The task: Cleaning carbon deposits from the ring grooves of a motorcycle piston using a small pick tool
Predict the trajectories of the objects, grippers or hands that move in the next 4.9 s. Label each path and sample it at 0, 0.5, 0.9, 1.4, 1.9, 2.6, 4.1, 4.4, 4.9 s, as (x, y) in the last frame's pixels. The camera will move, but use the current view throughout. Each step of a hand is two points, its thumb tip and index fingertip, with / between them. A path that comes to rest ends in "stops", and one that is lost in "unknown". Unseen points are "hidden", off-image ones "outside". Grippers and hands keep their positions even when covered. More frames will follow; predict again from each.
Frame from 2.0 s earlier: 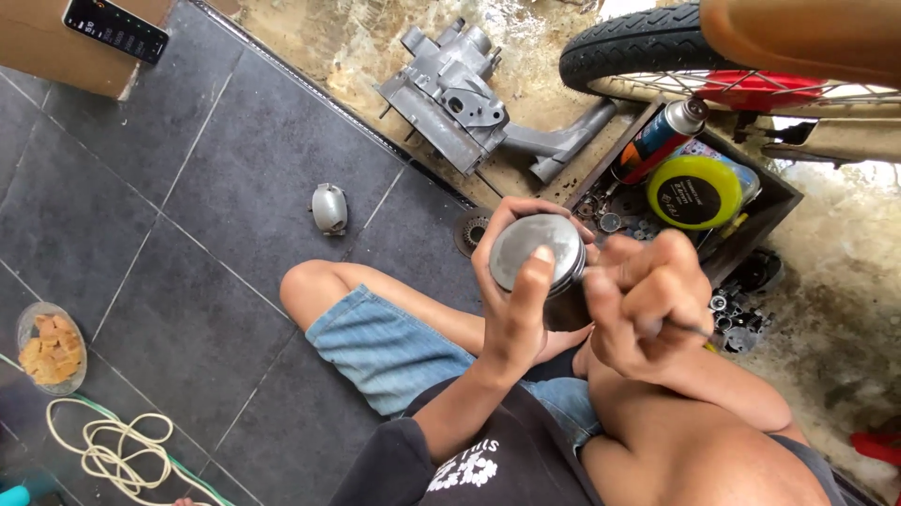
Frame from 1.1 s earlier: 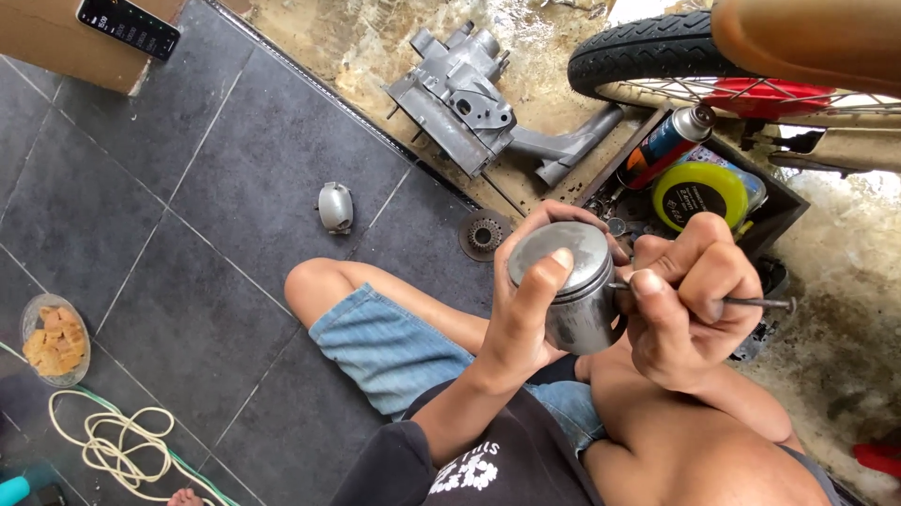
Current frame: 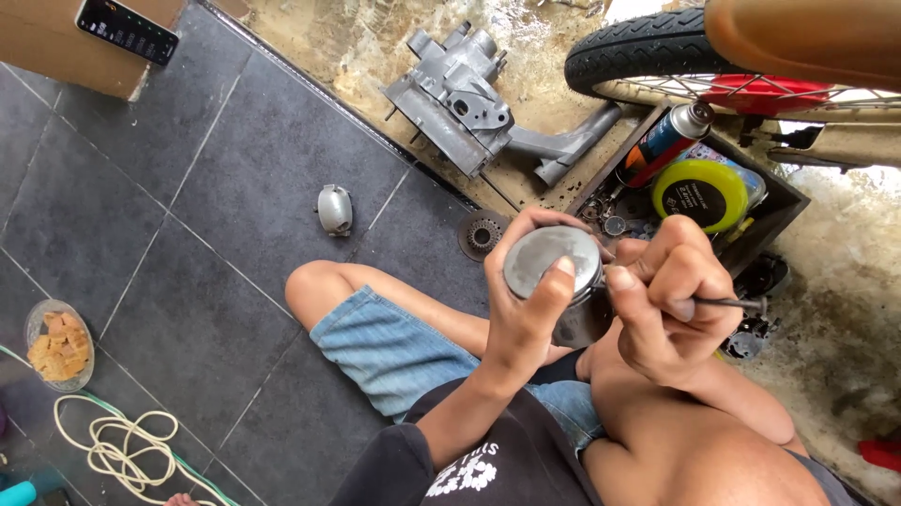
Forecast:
thin nail-like metal pick: (684, 298) (684, 297) (688, 291) (673, 287) (675, 296) (725, 351) (726, 365) stops
left hand: (570, 271)/(580, 232) (569, 272)/(580, 241) (576, 293)/(583, 245) (580, 295)/(589, 224) (610, 332)/(610, 268) (669, 353)/(665, 288) (669, 361)/(650, 293) stops
right hand: (617, 272)/(663, 316) (621, 253)/(666, 313) (637, 257)/(675, 308) (613, 290)/(739, 245) (639, 317)/(645, 281) (698, 359)/(685, 322) (699, 378)/(689, 337) (700, 376)/(690, 344) (700, 380)/(688, 336)

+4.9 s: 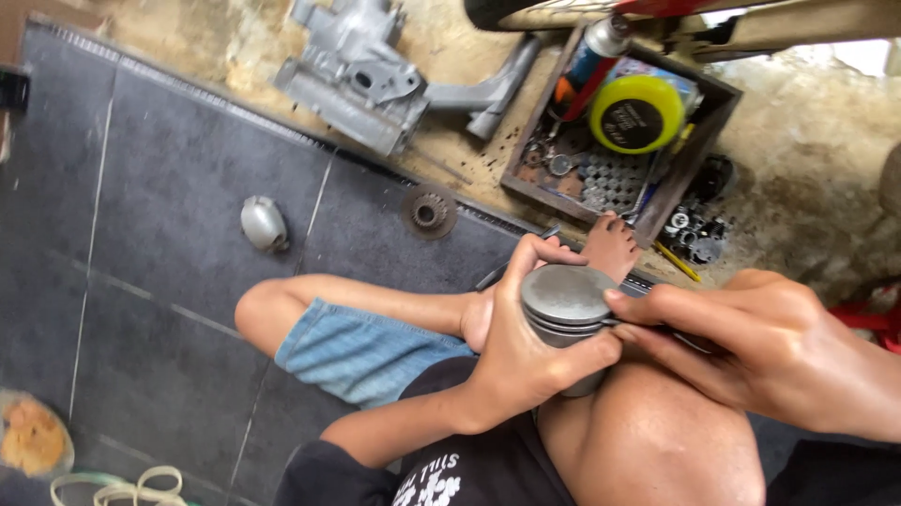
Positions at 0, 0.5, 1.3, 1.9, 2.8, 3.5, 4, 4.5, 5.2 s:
thin nail-like metal pick: (667, 329) (695, 348) (702, 367) (716, 381) (702, 394) (705, 420) (700, 412) (700, 403) (692, 382)
left hand: (609, 343)/(580, 263) (650, 389)/(621, 270) (652, 395)/(637, 295) (649, 422)/(637, 311) (650, 422)/(631, 309) (663, 438)/(643, 321) (649, 429)/(629, 316) (654, 425)/(635, 312) (638, 416)/(621, 316)
right hand: (649, 345)/(627, 304) (677, 365)/(663, 322) (668, 367)/(680, 333) (679, 390)/(661, 340) (664, 388)/(662, 357) (670, 414)/(682, 378) (689, 420)/(681, 380) (687, 408)/(676, 370) (669, 396)/(654, 361)

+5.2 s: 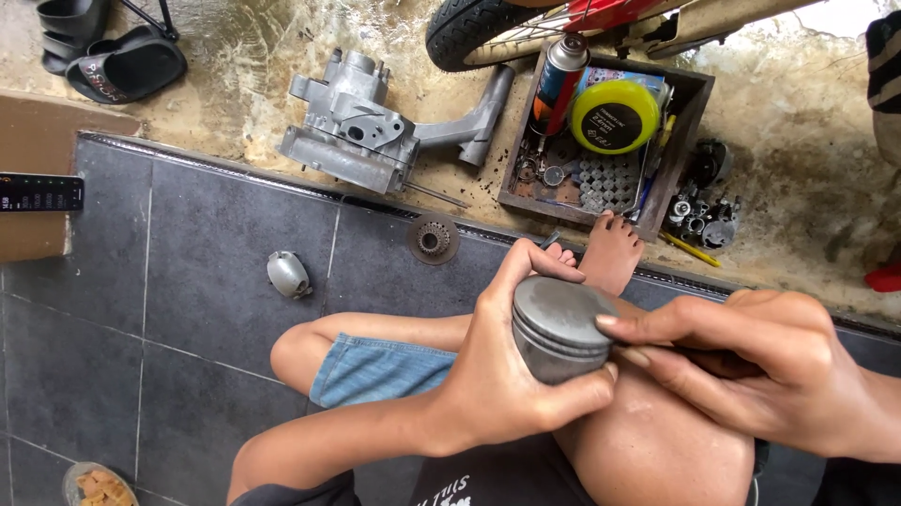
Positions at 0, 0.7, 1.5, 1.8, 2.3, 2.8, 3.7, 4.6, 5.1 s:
thin nail-like metal pick: (667, 347) (666, 354) (668, 354) (667, 361) (668, 351) (651, 366) (606, 193) hidden hidden
left hand: (602, 374)/(575, 285) (599, 376)/(572, 287) (603, 377)/(567, 284) (603, 381)/(575, 288) (600, 379)/(567, 283) (600, 385)/(574, 296) (637, 473)/(621, 381) (451, 266)/(438, 226) (496, 255)/(429, 212)
right hand: (650, 365)/(627, 332) (648, 369)/(630, 343) (639, 365)/(626, 339) (630, 368)/(619, 337) (636, 362)/(619, 336) (607, 372)/(610, 342) (599, 207)/(589, 194) (505, 234)/(500, 230) (528, 231)/(520, 222)

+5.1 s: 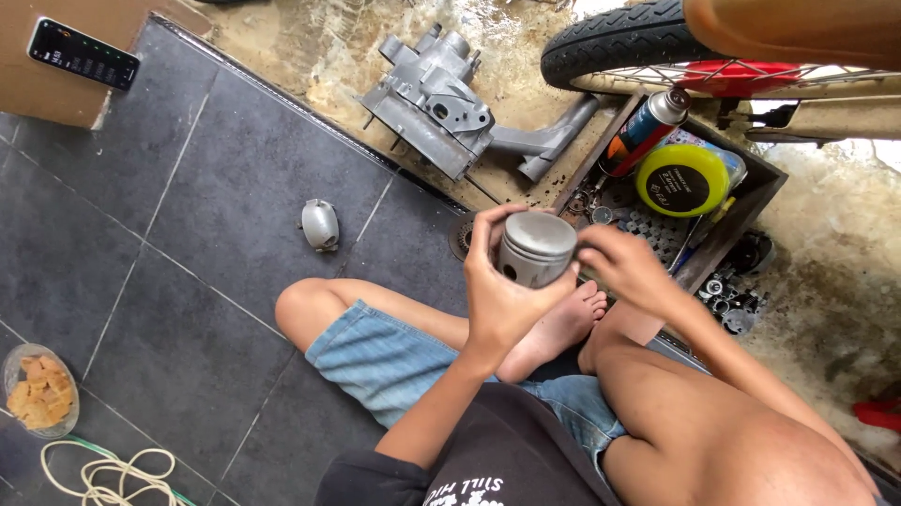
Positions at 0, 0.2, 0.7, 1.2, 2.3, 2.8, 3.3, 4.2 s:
grey brush with black bristles: hidden (632, 248) (649, 237) (636, 235) (761, 290) outside hidden hidden
left hand: (579, 272)/(527, 209) (556, 244)/(511, 191) (554, 225)/(519, 170) (554, 219)/(509, 171) (623, 292)/(556, 217) (648, 319)/(582, 204) (674, 343)/(618, 218) (552, 280)/(625, 202)
right hand: (578, 255)/(572, 245) (617, 257)/(610, 237) (619, 214)/(595, 196) (604, 226)/(591, 228) (660, 238)/(637, 236) (664, 276)/(679, 259) (664, 308)/(692, 273) (844, 205)/(675, 147)

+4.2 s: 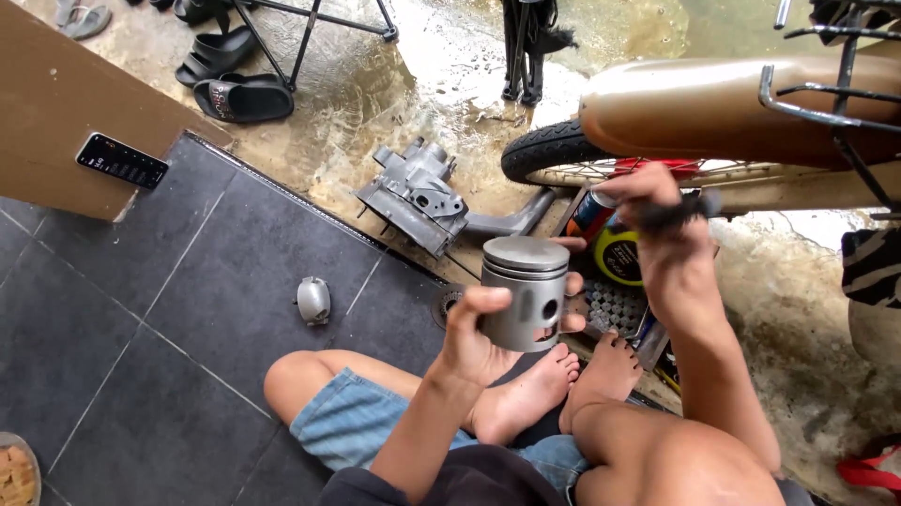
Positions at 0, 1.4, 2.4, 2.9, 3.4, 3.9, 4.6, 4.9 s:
grey brush with black bristles: (673, 212) (617, 223) (675, 286) (690, 294) (675, 261) (609, 259) (654, 286) (648, 223)
left hand: (510, 293)/(565, 237) (551, 295)/(483, 228) (598, 339)/(540, 218) (579, 378)/(557, 250) (555, 366)/(545, 286) (532, 309)/(510, 252) (551, 356)/(531, 275) (553, 358)/(538, 281)
right hand: (686, 217)/(592, 195) (581, 210)/(599, 221) (616, 316)/(623, 303) (629, 323)/(640, 320) (681, 239)/(691, 245) (567, 267)/(583, 267) (590, 309)/(599, 312) (595, 213)/(619, 236)

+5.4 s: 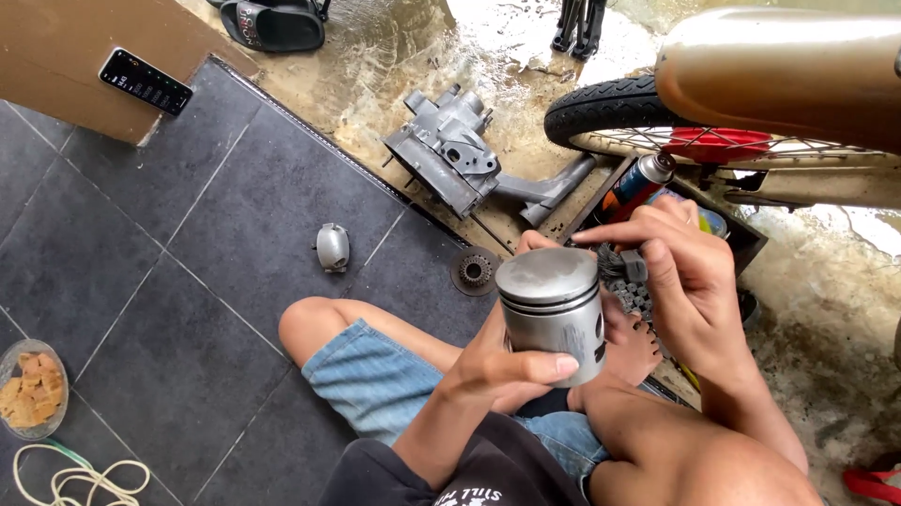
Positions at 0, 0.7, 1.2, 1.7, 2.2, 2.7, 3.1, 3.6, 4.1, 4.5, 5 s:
grey brush with black bristles: (628, 261) (655, 261) (663, 278) (683, 286) (641, 272) (685, 224) (610, 275) (608, 275) (588, 264) (615, 236) hidden
left hand: (555, 363)/(592, 265) (590, 316)/(555, 239) (577, 347)/(546, 242) (555, 377)/(565, 259) (518, 360)/(557, 257) (564, 323)/(563, 260) (572, 343)/(548, 257) (549, 347)/(546, 250) (496, 396)/(582, 309) (582, 332)/(578, 278) (526, 331)/(539, 271)
right hand: (644, 240)/(585, 249) (567, 284)/(604, 281) (565, 321)/(587, 298) (600, 330)/(632, 307) (627, 279)/(564, 243) (693, 214)/(688, 198) (558, 308)/(562, 286) (553, 303)/(560, 277) (583, 319)/(508, 259) (575, 268)/(550, 238) (610, 409)/(602, 355)

